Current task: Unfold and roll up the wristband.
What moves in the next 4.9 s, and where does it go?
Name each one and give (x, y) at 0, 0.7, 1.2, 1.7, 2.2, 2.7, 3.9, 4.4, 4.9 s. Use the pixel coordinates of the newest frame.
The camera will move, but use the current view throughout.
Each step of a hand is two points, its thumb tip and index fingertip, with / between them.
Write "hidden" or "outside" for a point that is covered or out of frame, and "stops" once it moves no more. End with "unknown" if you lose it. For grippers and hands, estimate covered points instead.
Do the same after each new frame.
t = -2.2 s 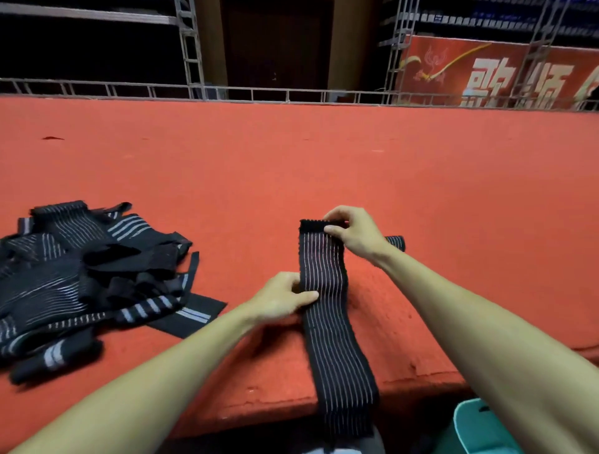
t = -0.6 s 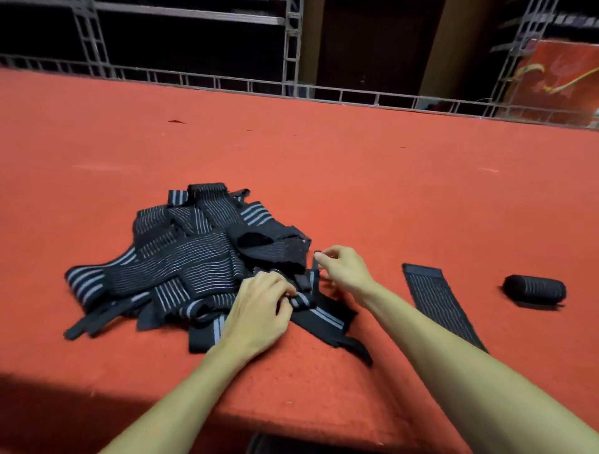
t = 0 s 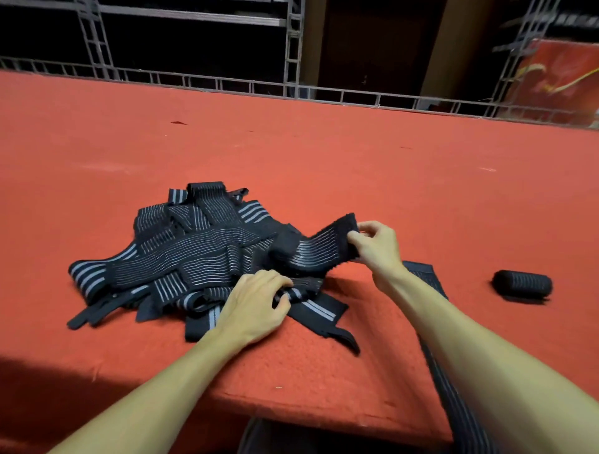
black pinstriped wristband: (314, 251) (383, 290) (389, 298) (381, 283) (375, 312) (385, 312) (483, 352) (390, 343) (374, 348)
left hand: (287, 295)/(292, 286) (379, 286)/(382, 271) (376, 304)/(387, 276) (349, 265)/(355, 256) (362, 311)/(361, 309) (360, 303)/(363, 300) (495, 267)/(488, 258) (388, 303)/(376, 284) (375, 291)/(377, 278)
right hand: (348, 237)/(346, 233) (407, 324)/(397, 311) (406, 292)/(403, 276) (414, 305)/(406, 288) (381, 308)/(369, 293) (419, 296)/(428, 296) (487, 163)/(481, 161) (405, 242)/(403, 235) (382, 254)/(383, 249)

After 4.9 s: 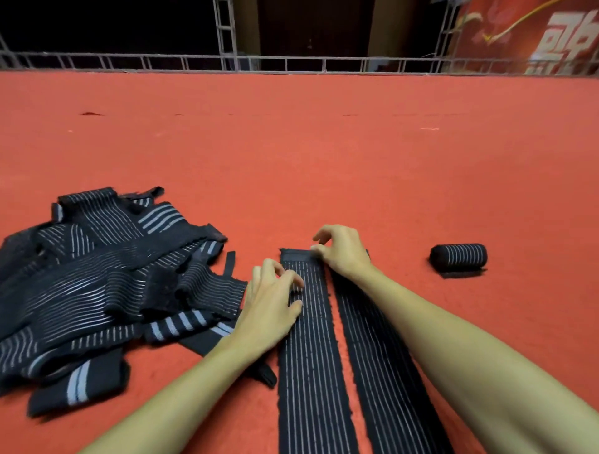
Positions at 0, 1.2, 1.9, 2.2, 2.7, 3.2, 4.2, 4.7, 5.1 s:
black pinstriped wristband: (382, 365) (379, 333) (327, 368) (321, 375) (314, 348) (314, 348) (329, 331) (322, 334) (323, 331)
black pinstriped wristband: (312, 356) (296, 374) (296, 374) (296, 374) hidden hidden hidden hidden hidden
left hand: (301, 295)/(302, 280) (384, 306)/(387, 298) (321, 332)/(314, 330) (294, 276)/(297, 270) (285, 249)/(286, 245) (290, 252)/(290, 251) (326, 217)/(332, 214) (314, 253)/(319, 246) (318, 252)/(322, 247)
right hand: (312, 247)/(313, 241) (408, 217)/(413, 215) (352, 269)/(355, 267) (328, 278)/(332, 276) (312, 253)/(315, 253) (315, 250)/(314, 247) (353, 204)/(343, 234) (330, 245)/(324, 253) (330, 252)/(327, 249)

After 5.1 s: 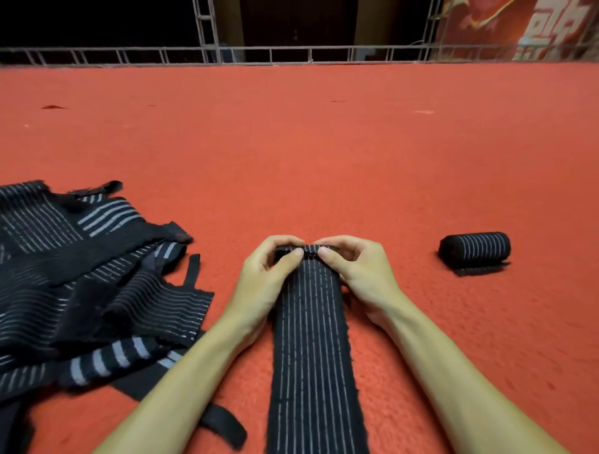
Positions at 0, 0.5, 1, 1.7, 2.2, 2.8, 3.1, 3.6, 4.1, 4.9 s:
black pinstriped wristband: (314, 346) (309, 335) (305, 335) (302, 332) (305, 331) (302, 326) (302, 327) (304, 324) (308, 323) (307, 312)
left hand: (300, 252)/(306, 245) (291, 252)/(299, 243) (295, 259)/(300, 231) (284, 256)/(291, 242) (293, 249)/(295, 236) (290, 257)/(289, 244) (296, 263)/(299, 231) (289, 242)/(295, 243) (297, 266)/(300, 238) (294, 260)/(289, 231)
right hand: (317, 250)/(313, 247) (314, 249)/(311, 246) (314, 251)/(313, 243) (312, 238)/(300, 245) (309, 261)/(307, 247) (304, 248)/(303, 242) (306, 251)/(302, 251) (303, 270)/(306, 242) (313, 243)/(305, 245) (312, 244)/(309, 230)

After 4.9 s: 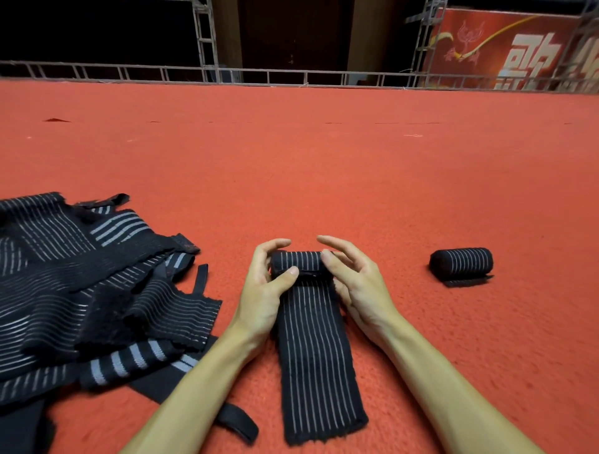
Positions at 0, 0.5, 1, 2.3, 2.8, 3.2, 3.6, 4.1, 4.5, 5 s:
black pinstriped wristband: (312, 318) (317, 312) (317, 293) (305, 276) (305, 271) (335, 277) (477, 303) (481, 287) (489, 283) (499, 287)
black pinstriped wristband: hidden hidden hidden (305, 264) (305, 269) (335, 276) (477, 301) (481, 285) (490, 282) (499, 285)
left hand: (300, 270)/(295, 243) (311, 265)/(301, 242) (308, 265)/(298, 253) (303, 275)/(292, 242) (297, 266)/(291, 250) (326, 279)/(320, 260) (470, 301)/(458, 279) (476, 288)/(451, 264) (456, 288)/(429, 258) (237, 320)/(256, 306)
right hand: (316, 255)/(313, 243) (314, 270)/(314, 258) (319, 262)/(316, 243) (319, 254)/(309, 256) (315, 271)/(316, 250) (348, 274)/(349, 253) (493, 300)/(490, 281) (498, 288)/(497, 263) (515, 282)/(519, 262) (344, 307)/(332, 294)

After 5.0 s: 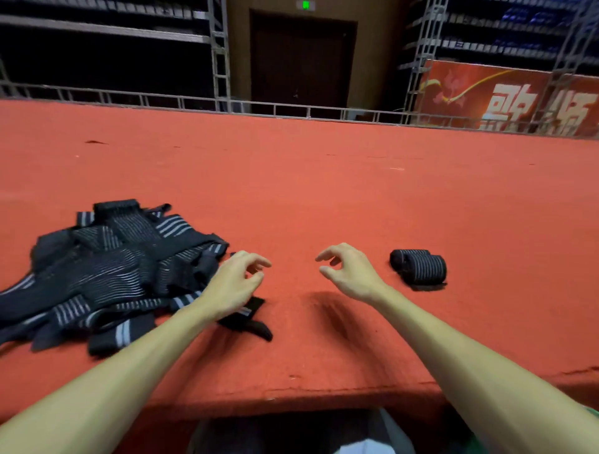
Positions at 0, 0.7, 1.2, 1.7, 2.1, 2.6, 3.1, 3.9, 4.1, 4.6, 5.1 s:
black pinstriped wristband: (183, 274) (199, 272) (242, 272) (362, 236) (397, 263) (410, 317) (349, 334) (354, 342) (361, 351) stops
black pinstriped wristband: (103, 264) (103, 264) (103, 264) (103, 264) (103, 264) (103, 264) (103, 264) (103, 264) (103, 264) (103, 264) (123, 251)
left hand: (260, 275)/(271, 268) (212, 304)/(217, 286) (221, 283)/(230, 270) (381, 264)/(355, 217) (382, 248)/(385, 249) (396, 266)/(404, 263) (337, 303)/(322, 279) (323, 298)/(324, 291) (267, 290)/(274, 290) (119, 269)/(115, 251) (113, 250)/(98, 233)
right hand: (323, 271)/(316, 265) (221, 278)/(239, 286) (298, 240)/(303, 233) (395, 196)/(401, 186) (440, 164)/(446, 153) (403, 196)/(397, 190) (355, 238)/(353, 233) (342, 272)/(333, 260) (309, 277)/(299, 264) (197, 271)/(190, 264) (195, 285)/(192, 274)

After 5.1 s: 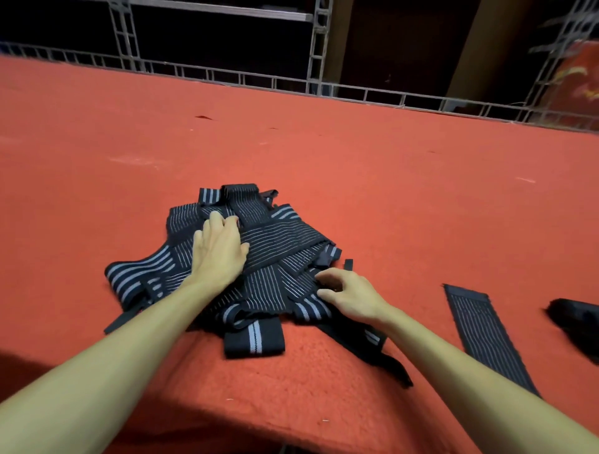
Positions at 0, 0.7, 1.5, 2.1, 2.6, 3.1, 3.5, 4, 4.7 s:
black pinstriped wristband: (257, 243) (437, 340) (439, 382) (436, 383) (539, 362) outside (480, 401) (437, 378) (433, 388)
left hand: (246, 239)/(234, 218) (423, 289)/(420, 277) (371, 303)/(376, 293) (386, 295)/(382, 284) (485, 366)/(491, 357) (598, 429)/(598, 408) (445, 356)/(440, 345) (425, 320)/(421, 300) (487, 329)/(483, 335)
right hand: (319, 292)/(314, 278) (443, 283)/(442, 272) (426, 325)/(426, 326) (428, 284)/(431, 285) (556, 229)/(554, 223) (548, 249)/(568, 244) (477, 280)/(485, 275) (425, 278)/(427, 277) (486, 293)/(482, 289)

